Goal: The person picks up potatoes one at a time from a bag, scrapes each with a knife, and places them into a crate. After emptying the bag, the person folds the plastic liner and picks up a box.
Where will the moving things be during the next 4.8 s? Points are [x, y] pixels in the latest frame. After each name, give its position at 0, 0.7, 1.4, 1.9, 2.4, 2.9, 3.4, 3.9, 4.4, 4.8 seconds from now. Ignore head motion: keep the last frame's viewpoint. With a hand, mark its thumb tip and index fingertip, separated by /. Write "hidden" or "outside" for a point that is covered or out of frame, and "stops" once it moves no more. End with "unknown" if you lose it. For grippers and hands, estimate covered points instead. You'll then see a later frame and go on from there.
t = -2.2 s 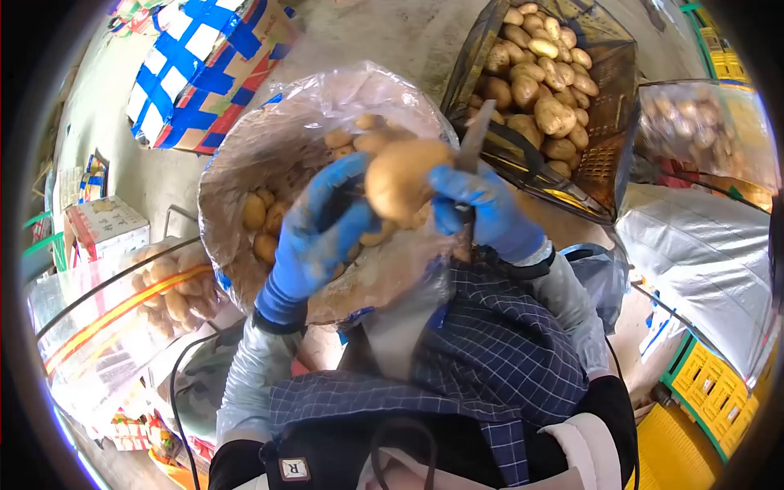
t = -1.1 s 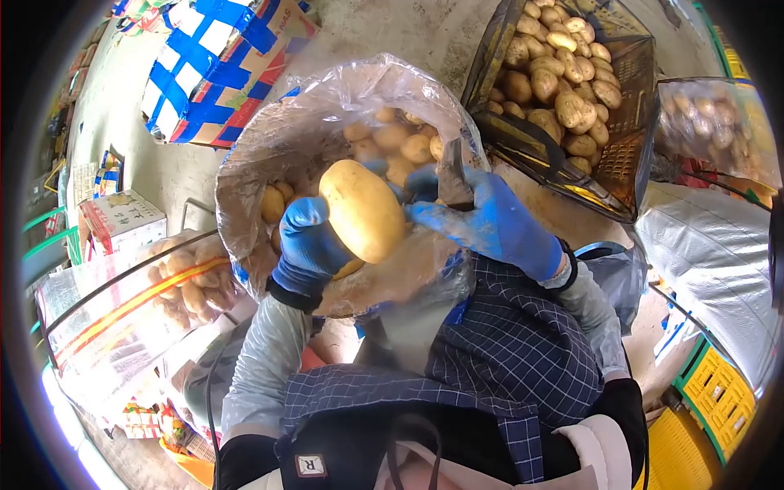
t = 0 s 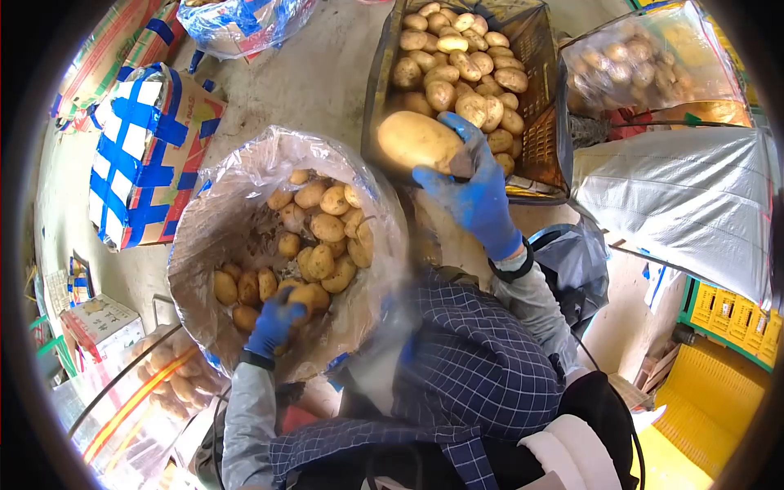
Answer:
paring knife with wooden handle: [463, 165] [383, 233] [373, 228] [490, 175] [443, 184] [360, 219] [476, 180] [455, 198] [369, 207] [352, 211]
large golden potato: [307, 298] [316, 273] [332, 261] hidden hidden hidden hidden hidden hidden hidden
oval potato with dark crease: hidden hidden hidden hidden [241, 286] [291, 242] [484, 96] hidden hidden hidden
left hand: [301, 310]/[297, 289] [280, 247]/[332, 240] [345, 301]/[296, 235] [234, 268]/[231, 258] [232, 275]/[228, 271] [302, 283]/[259, 204] [247, 307]/[243, 306] [256, 318]/[255, 312] [239, 291]/[223, 247] [230, 274]/[222, 230]
right hand: [422, 168]/[449, 123] [356, 267]/[325, 202] [342, 280]/[320, 237] [504, 127]/[477, 119] [423, 152]/[398, 146] [330, 258]/[302, 210] [493, 131]/[466, 117] [455, 158]/[422, 141] [343, 232]/[323, 207] [324, 245]/[309, 214]

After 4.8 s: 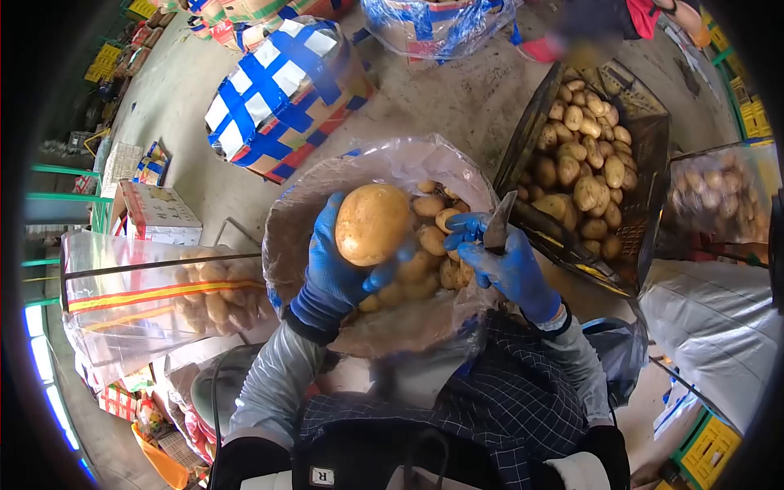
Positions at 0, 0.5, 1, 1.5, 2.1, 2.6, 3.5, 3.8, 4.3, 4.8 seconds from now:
paring knife with wooden handle: [495, 235] [501, 253] [550, 255] [497, 256] [551, 259] [495, 247] [561, 244] [554, 240] [548, 242] [519, 230]
large rounded potato: [372, 224] [456, 235] hidden hidden hidden hidden hidden hidden hidden hidden
rounded golden potato: hidden hidden [360, 296] [460, 250] [557, 199] hidden hidden hidden hidden hidden
oblong tan potato: hidden hidden hidden hidden [345, 304] [413, 264] hidden hidden hidden hidden
blemished oblong potato: hidden hidden hidden hidden hidden hidden hidden hidden [347, 260] [387, 227]
left hand: [391, 234]/[390, 197] [388, 231]/[397, 205] [369, 293]/[368, 294] [406, 257]/[419, 251] [345, 312]/[344, 295] [401, 236]/[433, 251] [354, 273]/[344, 241] [361, 274]/[350, 248] [352, 275]/[346, 248] [375, 249]/[381, 215]
right hand: [463, 251]/[457, 222] [489, 238]/[470, 240] [565, 213]/[538, 196] [462, 274]/[454, 250] [582, 205]/[551, 204] [464, 268]/[456, 238] [578, 203]/[553, 189] [562, 208]/[539, 198] [549, 211]/[525, 202] [492, 231]/[478, 222]

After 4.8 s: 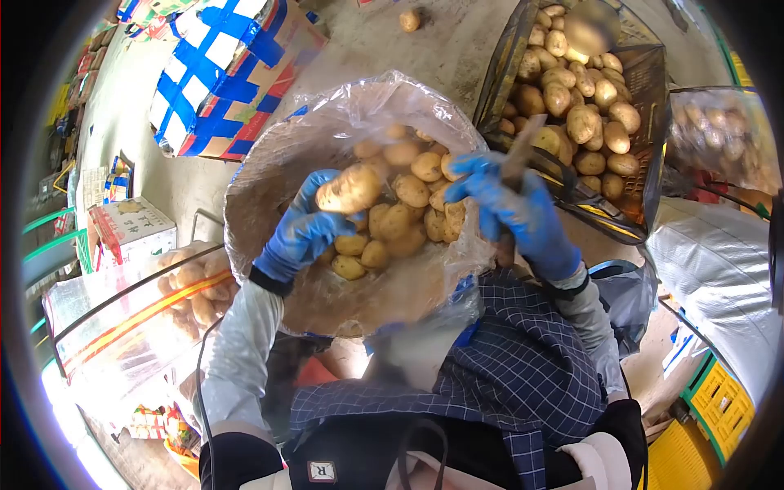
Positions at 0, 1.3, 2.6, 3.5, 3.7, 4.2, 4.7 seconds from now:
paring knife with wooden handle: [512, 178] outside [422, 428] [450, 462] [499, 486] [548, 479] [323, 405]
blemished oblong potato: [349, 191] [100, 381] hidden hidden hidden hidden hidden
left hand: [338, 221]/[340, 178] [90, 398]/[82, 388] [150, 419]/[109, 362] [218, 296]/[214, 270] [310, 221]/[311, 203] [321, 207]/[313, 186] [180, 373]/[217, 309]
right hand: [477, 183]/[458, 170] outside [352, 418]/[338, 382] [370, 426]/[346, 401] [410, 431]/[387, 403] [415, 456]/[378, 401] [289, 420]/[280, 379]

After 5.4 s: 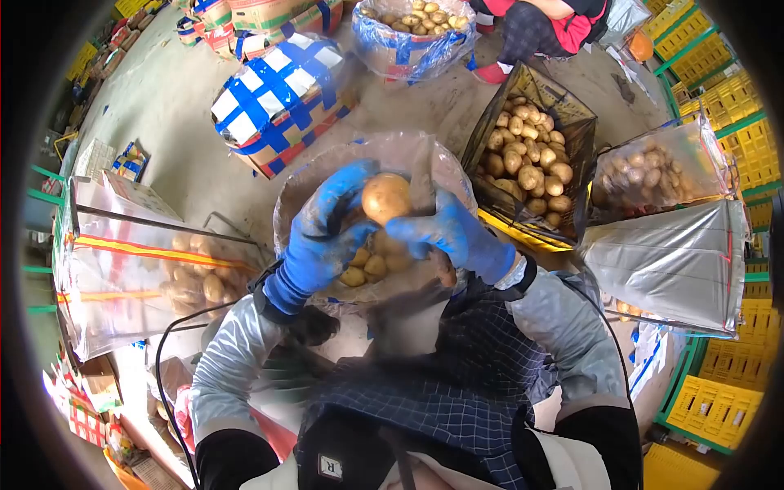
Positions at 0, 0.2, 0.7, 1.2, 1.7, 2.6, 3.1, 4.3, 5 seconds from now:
paring knife with wooden handle: [424, 202] [466, 199] [540, 197] [477, 152] [419, 195] [410, 209] [414, 201] [464, 156] [445, 168]
round golden-brown potato: [387, 198] [433, 166] [547, 166] hidden hidden hidden hidden hidden hidden
dirt-streaked oval potato: hidden hidden hidden [364, 209] [377, 191] [381, 188] [379, 187] hidden hidden
smooth oval potato: hidden hidden hidden hidden hidden hidden hidden [381, 234] [408, 183]
left hand: [371, 226]/[368, 170] [331, 186]/[342, 168] [344, 254]/[344, 250] [359, 195]/[381, 206] [360, 176]/[400, 184] [364, 174]/[385, 175] [354, 171]/[387, 173] [377, 237]/[378, 232] [386, 181]/[404, 161]
right hand: [393, 230]/[387, 214] [435, 183]/[428, 187] [544, 170]/[539, 171] [459, 159]/[454, 157] [416, 200]/[420, 190] [419, 214]/[414, 203] [413, 208]/[416, 196] [447, 157]/[437, 158] [434, 178]/[427, 171]

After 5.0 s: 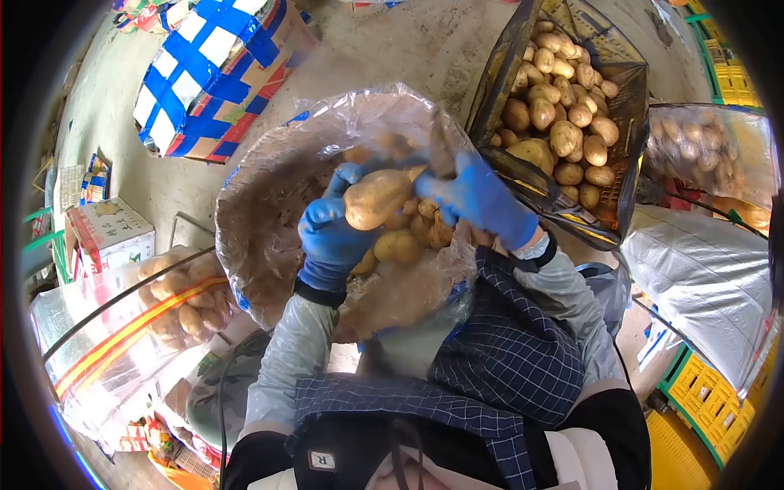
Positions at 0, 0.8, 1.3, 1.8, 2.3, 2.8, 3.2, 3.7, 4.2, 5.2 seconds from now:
paring knife with wooden handle: [442, 162] [420, 204] [435, 176] [419, 204] [540, 167] [486, 147] [530, 150] [536, 154] [491, 145] [440, 195]
large muddy potato: hidden [367, 174] [371, 163] [374, 160] [548, 103] hidden hidden hidden hidden hidden
small round potato: hidden hidden hidden hidden [353, 204] [360, 196] [496, 121] hidden hidden hidden
oval brown potato: hidden hidden hidden hidden [359, 153] [359, 153] [359, 153] [358, 155] [445, 158] hidden
left hand: [336, 208]/[367, 159] [344, 208]/[355, 148] [376, 201]/[339, 140] [355, 186]/[351, 142] [335, 171]/[332, 162] [334, 187]/[375, 188] [379, 184]/[386, 180] [351, 142]/[359, 143] [377, 172]/[399, 171] [384, 195]/[398, 178]
right hand: [422, 185]/[411, 165] [433, 207]/[413, 177] [439, 179]/[434, 167] [428, 194]/[423, 176] [562, 110]/[535, 104] [443, 172]/[440, 141] [503, 141]/[488, 123] [523, 130]/[502, 120] [450, 175]/[450, 136] [413, 203]/[410, 148]

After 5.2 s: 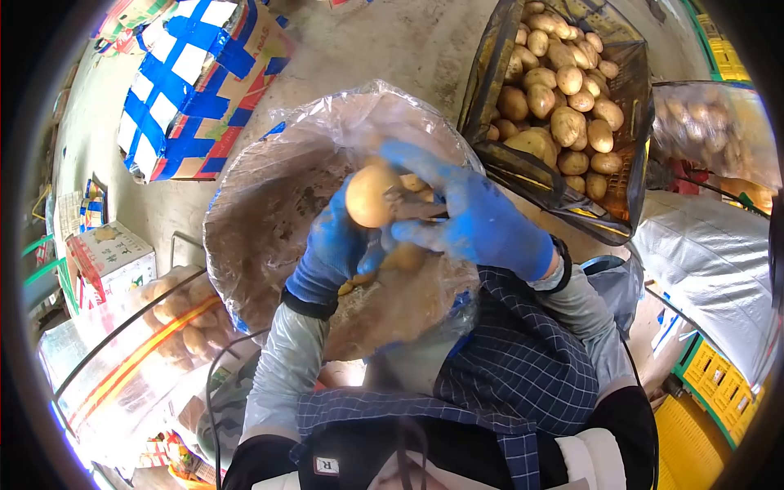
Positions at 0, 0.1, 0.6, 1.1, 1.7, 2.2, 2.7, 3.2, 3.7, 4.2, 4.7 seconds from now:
paring knife with wooden handle: [429, 208] [439, 212] [531, 160] [473, 168] [399, 219] [403, 201] [416, 191] [543, 169] [432, 243] [489, 198] [518, 224]
round yellow potato: [374, 196] [403, 203] hidden hidden hidden hidden hidden hidden hidden hidden hidden
oval potato with mud patch: hidden hidden hidden [375, 207] [343, 213] [339, 203] [357, 193] hidden hidden hidden hidden
small blemished potato: hidden hidden hidden hidden hidden hidden hidden [410, 255] [394, 235] hidden hidden
left hand: [367, 211]/[385, 187] [380, 206]/[390, 197] [408, 218]/[392, 182] [355, 196]/[394, 188] [368, 225]/[343, 183] [363, 212]/[343, 178] [328, 171]/[365, 169] [416, 271]/[416, 243] [360, 243]/[396, 225] [90, 441]/[82, 420] [322, 301]/[326, 288]
right hand: [399, 219]/[391, 157] [403, 227]/[393, 164] [514, 133]/[489, 118] [448, 179]/[441, 152] [411, 220]/[402, 199] [411, 206]/[408, 185] [393, 213]/[390, 151] [540, 123]/[514, 105] [406, 265]/[384, 215] [437, 225]/[425, 187] [471, 243]/[453, 212]

